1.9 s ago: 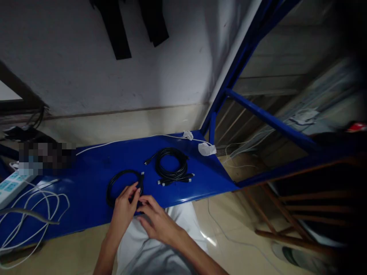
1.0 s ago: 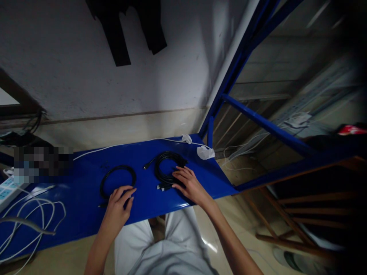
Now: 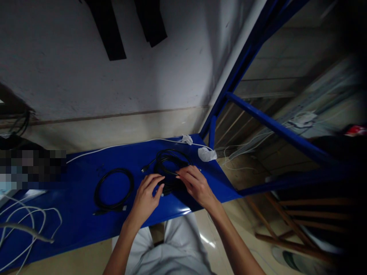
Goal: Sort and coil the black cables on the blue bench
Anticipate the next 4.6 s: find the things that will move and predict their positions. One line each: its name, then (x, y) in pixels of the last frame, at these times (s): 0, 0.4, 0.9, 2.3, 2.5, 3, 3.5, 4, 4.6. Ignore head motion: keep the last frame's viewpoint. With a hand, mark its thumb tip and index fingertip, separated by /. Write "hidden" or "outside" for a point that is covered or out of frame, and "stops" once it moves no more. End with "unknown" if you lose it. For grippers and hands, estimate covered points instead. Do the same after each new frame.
coiled black cable: (172, 163) (176, 165) (172, 188) (148, 264) (158, 245) (136, 228) (120, 216) (116, 216) (115, 214)
left hand: (162, 185)/(166, 177) (152, 180)/(152, 171) (155, 195)/(164, 186) (138, 259)/(120, 240) (137, 253)/(110, 221) (112, 248)/(112, 237) (94, 197)/(109, 182) (99, 195)/(105, 186) (100, 189)/(102, 179)
right hand: (180, 178)/(175, 174) (188, 187)/(183, 184) (191, 229)/(178, 235) outside/(164, 268) outside/(162, 265) (144, 270)/(128, 266) (126, 248)/(112, 245) (124, 246)/(109, 243) (123, 240)/(110, 237)

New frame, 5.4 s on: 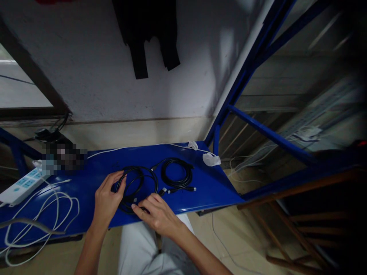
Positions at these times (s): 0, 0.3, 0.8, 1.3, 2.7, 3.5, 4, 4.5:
coiled black cable: (136, 192) (135, 192) (136, 191) (127, 177) (130, 186) stops
left hand: (126, 179)/(126, 172) (126, 181)/(128, 179) (129, 182)/(130, 179) (111, 162)/(110, 163) (134, 198)/(132, 188) (177, 158)/(178, 158) (182, 156)/(182, 156) (185, 163)/(184, 162)
right hand: (140, 212)/(132, 205) (140, 213)/(132, 208) (140, 211)/(133, 205) (128, 191)/(120, 185) (180, 189)/(177, 180) (181, 188)/(179, 179) (182, 187)/(184, 171) (182, 186)/(183, 177)

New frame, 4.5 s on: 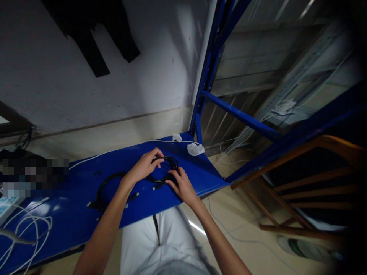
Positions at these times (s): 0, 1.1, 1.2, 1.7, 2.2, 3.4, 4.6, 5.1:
coiled black cable: (162, 170) (147, 179) (146, 180) (139, 181) (127, 190) (115, 189) stops
left hand: (165, 159)/(164, 158) (145, 197)/(147, 196) (137, 199)/(137, 201) (98, 171)/(98, 170) (97, 187)/(104, 178) (101, 192)/(95, 184) (155, 152)/(157, 153) (156, 176)/(158, 177)
right hand: (167, 181)/(167, 171) (154, 171)/(151, 172) (154, 171)/(151, 171) (154, 186)/(151, 185) (149, 199)/(148, 198) (130, 201)/(133, 182) (182, 171)/(181, 172) (177, 178)/(175, 176)

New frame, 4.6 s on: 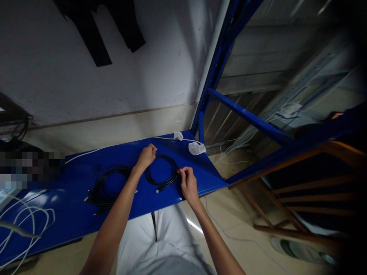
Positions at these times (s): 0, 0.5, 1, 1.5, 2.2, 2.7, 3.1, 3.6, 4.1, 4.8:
left hand: (156, 149)/(157, 151) (157, 174)/(158, 175) (143, 199)/(145, 199) (131, 197)/(133, 192) (79, 164)/(79, 160) (124, 189)/(122, 185) (124, 189)/(123, 193) (121, 190)/(125, 181) (117, 182)/(118, 179) (101, 174)/(102, 169)
right hand: (182, 170)/(181, 171) (177, 176)/(176, 175) (143, 205)/(143, 199) (143, 212)/(125, 202) (165, 191)/(162, 179) (165, 190)/(163, 181) (165, 190)/(163, 181) (165, 190)/(164, 183) (165, 190)/(164, 184) (161, 196)/(168, 193)

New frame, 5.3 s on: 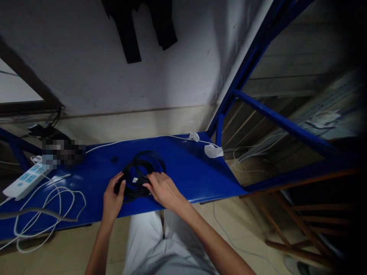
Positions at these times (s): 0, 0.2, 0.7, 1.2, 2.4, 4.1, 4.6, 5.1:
coiled black cable: (149, 168) (146, 174) (143, 177) (160, 170) (178, 167) stops
left hand: (125, 181)/(124, 174) (120, 180)/(120, 173) (145, 201)/(141, 186) (152, 189)/(152, 175) (113, 187)/(111, 182) (98, 165)/(92, 163) (98, 164)/(90, 163) (94, 161)/(88, 160)
right hand: (144, 186)/(148, 181) (136, 209)/(142, 186) (142, 200)/(144, 186) (163, 188)/(164, 181) (195, 179)/(199, 169) (196, 178)/(199, 172) stops

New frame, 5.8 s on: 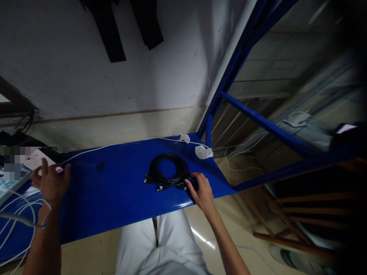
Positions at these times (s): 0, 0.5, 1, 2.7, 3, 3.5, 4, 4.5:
left hand: (70, 166)/(62, 165) (73, 167)/(66, 166) (69, 168)/(62, 168) (75, 168)/(68, 168) (71, 169)/(63, 170) (72, 169)/(68, 170) (84, 172)/(81, 169) (93, 173)/(92, 168)
right hand: (187, 181)/(190, 175) (187, 181)/(190, 175) (187, 181)/(190, 175) (187, 181)/(190, 175) (187, 181)/(190, 175) (187, 181)/(190, 175) (180, 185)/(181, 173) (168, 186)/(169, 179)

